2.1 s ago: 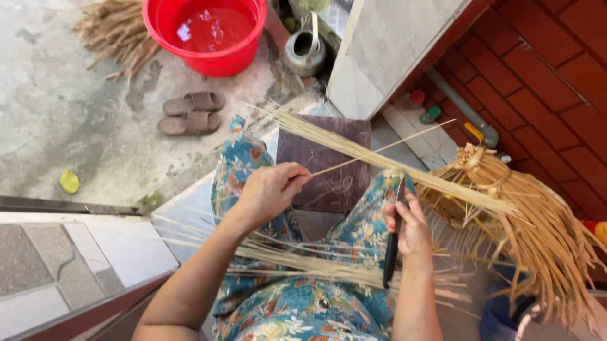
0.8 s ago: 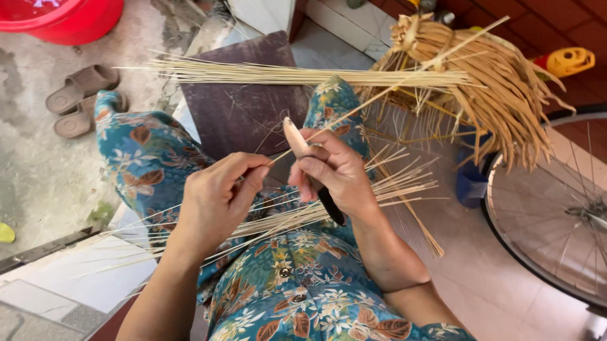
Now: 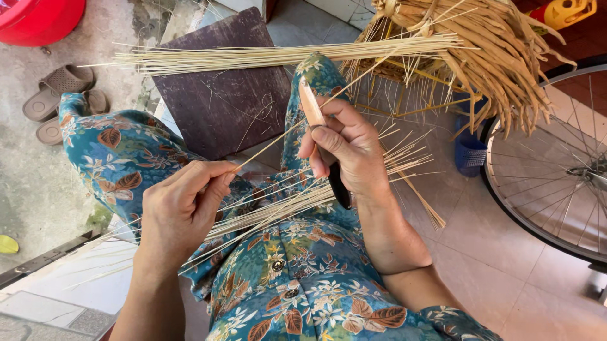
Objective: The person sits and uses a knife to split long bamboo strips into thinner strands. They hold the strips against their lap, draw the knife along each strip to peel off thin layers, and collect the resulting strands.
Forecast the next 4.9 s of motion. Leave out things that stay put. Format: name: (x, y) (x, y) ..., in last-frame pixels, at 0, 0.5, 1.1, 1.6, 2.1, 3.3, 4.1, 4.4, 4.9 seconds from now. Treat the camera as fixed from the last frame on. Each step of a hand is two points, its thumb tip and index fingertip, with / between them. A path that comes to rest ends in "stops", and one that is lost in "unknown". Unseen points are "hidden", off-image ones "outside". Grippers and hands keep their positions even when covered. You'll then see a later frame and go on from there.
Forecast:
black-handled knife: (324, 144) (331, 139) (390, 118) (345, 150) (327, 133) (343, 127) (378, 114) (345, 136) (301, 172)
thin bamboo strip: (289, 130) (294, 128) (282, 143) (241, 127) (263, 134) (276, 134) hidden hidden hidden
left hand: (231, 174)/(231, 166) (237, 173)/(238, 165) (209, 183)/(211, 174) (202, 165)/(206, 159) (215, 177)/(218, 171) (218, 182)/(219, 172) (59, 146)/(63, 136) (34, 135)/(28, 125) (43, 147)/(26, 145)
right hand: (317, 128)/(310, 109) (321, 126)/(313, 106) (398, 99)/(391, 79) (341, 148)/(350, 88) (308, 140)/(307, 98) (337, 107)/(335, 83) (385, 87)/(379, 64) (340, 110)/(328, 92) (287, 164)/(269, 140)

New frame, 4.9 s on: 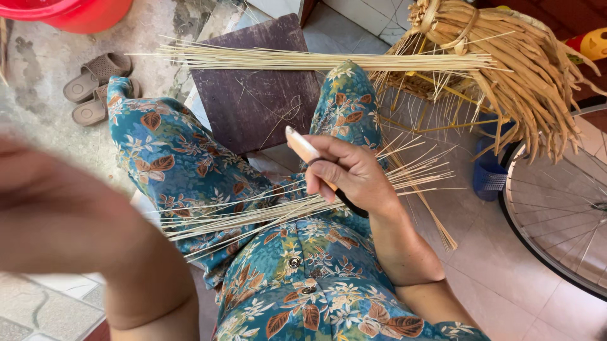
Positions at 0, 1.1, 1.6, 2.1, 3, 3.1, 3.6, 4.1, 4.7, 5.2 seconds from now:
black-handled knife: (325, 173) (331, 151) (336, 150) (383, 135) (453, 124) (462, 123) (317, 159) (385, 130) (481, 131) (503, 137)
thin bamboo strip: hidden (345, 102) (322, 113) (303, 133) (262, 159) (249, 149) (284, 136) (286, 138) (259, 150) (291, 168)
left hand: (94, 123)/(79, 119) (287, 151)/(291, 139) (281, 142)/(282, 135) (250, 164)/(251, 157) (204, 184)/(204, 174) (203, 176)/(203, 167) (263, 152)/(264, 145) (247, 161)/(246, 154) (228, 166)/(224, 161) (273, 174)/(268, 166)
right hand: (312, 163)/(296, 138) (319, 136)/(316, 104) (328, 136)/(326, 102) (381, 114)/(384, 82) (473, 93)/(484, 75) (483, 90)/(495, 73) (304, 146)/(293, 116) (384, 103)/(378, 85) (506, 110)/(514, 95) (540, 113)/(551, 101)

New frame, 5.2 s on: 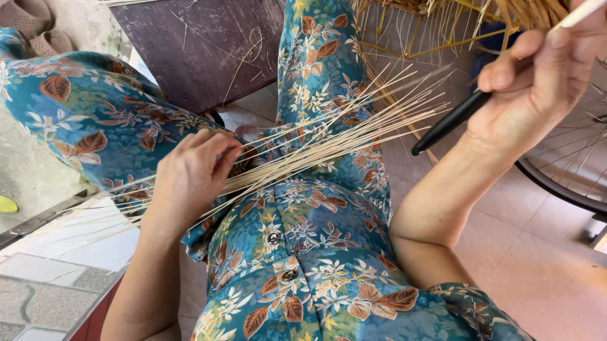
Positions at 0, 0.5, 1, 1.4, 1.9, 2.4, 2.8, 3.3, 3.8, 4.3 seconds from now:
black-handled knife: (512, 74) (327, 105) (327, 100) (327, 98) (327, 98) (329, 100) (334, 108) (321, 135) (337, 118) (416, 86)
thin bamboo strip: hidden hidden hidden hidden hidden hidden outside (319, 40) (357, 28) (372, 22)
thin bamboo strip: hidden hidden hidden hidden hidden hidden outside (317, 37) (352, 26) hidden
left hand: (240, 152)/(234, 142) (271, 181)/(272, 150) outside outside outside outside (184, 51)/(188, 43) (225, 126)/(230, 121) (231, 119)/(234, 112) (108, 19)/(114, 11)
right hand: (562, 37)/(578, 18) (319, 73)/(307, 57) (315, 71)/(297, 58) (312, 69)/(291, 60) (313, 69)/(291, 58) (314, 65)/(295, 54) (319, 75)/(301, 61) (302, 118)/(288, 67) (324, 91)/(313, 58) (429, 45)/(432, 8)

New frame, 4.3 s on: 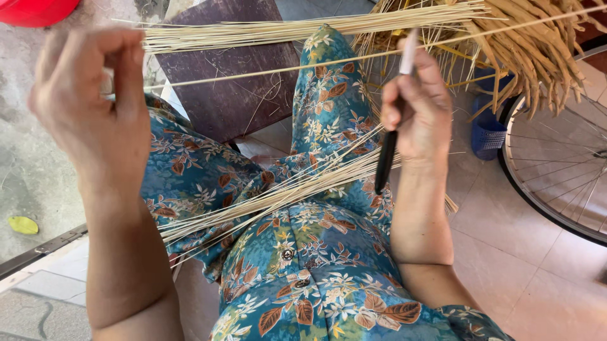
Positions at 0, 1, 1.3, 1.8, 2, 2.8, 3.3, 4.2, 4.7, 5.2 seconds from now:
black-handled knife: (396, 112) (375, 129) (391, 120) (318, 156) (317, 154) (339, 146) (380, 129) (446, 112) (486, 107) (324, 160)
thin bamboo strip: (356, 59) (376, 74) (411, 62) (298, 119) (306, 116) (305, 129) (287, 145) (266, 162) (228, 143) (281, 130)
left hand: (137, 58)/(143, 52) (303, 61)/(301, 49) (327, 90)/(336, 71) (283, 133)/(283, 123) (281, 139)/(285, 120) (256, 166)/(261, 147) (225, 185)/(231, 164) (204, 191)/(211, 173) (201, 169)/(209, 153) (261, 152)/(270, 138)
right hand: (404, 77)/(406, 47) (373, 101)/(371, 74) (390, 99)/(391, 61) (306, 142)/(298, 109) (306, 142)/(296, 114) (334, 132)/(326, 102) (379, 109)/(371, 79) (464, 87)/(457, 63) (518, 74)/(549, 41) (313, 151)/(298, 114)

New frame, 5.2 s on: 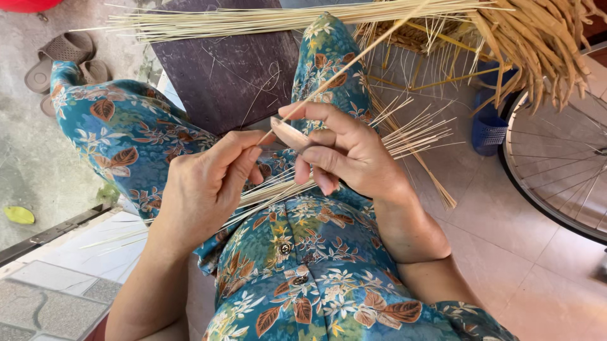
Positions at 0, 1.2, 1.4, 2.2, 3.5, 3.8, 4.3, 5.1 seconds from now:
black-handled knife: (320, 158) (384, 110) (341, 136) (386, 103) (307, 149) (304, 150) (311, 146) (323, 142)
thin bamboo strip: (275, 127) (363, 71) (324, 85) (349, 75) (322, 81) (315, 82) (314, 85) (337, 75)
left hand: (254, 151)/(264, 136) (227, 150)/(235, 142) (238, 146)/(240, 137) (242, 153)/(239, 142) (261, 136)/(259, 126) (258, 137)/(258, 127) (252, 150)/(249, 144) (232, 166)/(209, 125)
right hand: (308, 149)/(292, 111) (372, 91)/(371, 59) (329, 119)/(323, 77) (376, 76)/(374, 47) (296, 133)/(288, 99) (291, 134)/(281, 108) (298, 130)/(287, 105) (315, 126)/(308, 97)

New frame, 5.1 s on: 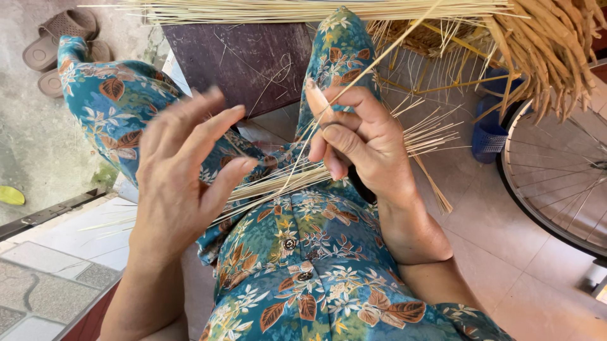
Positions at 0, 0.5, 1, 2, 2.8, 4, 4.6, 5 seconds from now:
black-handled knife: (340, 142) (327, 147) (346, 140) (335, 146) (334, 150) (385, 132) (495, 124) (560, 180)
thin bamboo strip: (360, 75) (356, 84) (358, 83) (355, 83) (356, 83) (293, 140) (263, 140) (234, 126)
left hand: (246, 160)/(226, 116) (287, 150)/(290, 121) (263, 153)/(271, 137) (264, 149)/(270, 136) (266, 161)/(269, 140) (260, 159)/(267, 148) (238, 160)/(246, 147) (219, 148)/(222, 131)
right hand: (333, 125)/(328, 95) (319, 137)/(312, 107) (338, 119)/(330, 94) (328, 129)/(320, 100) (327, 132)/(321, 102) (381, 110)/(372, 85) (520, 100)/(527, 83) outside

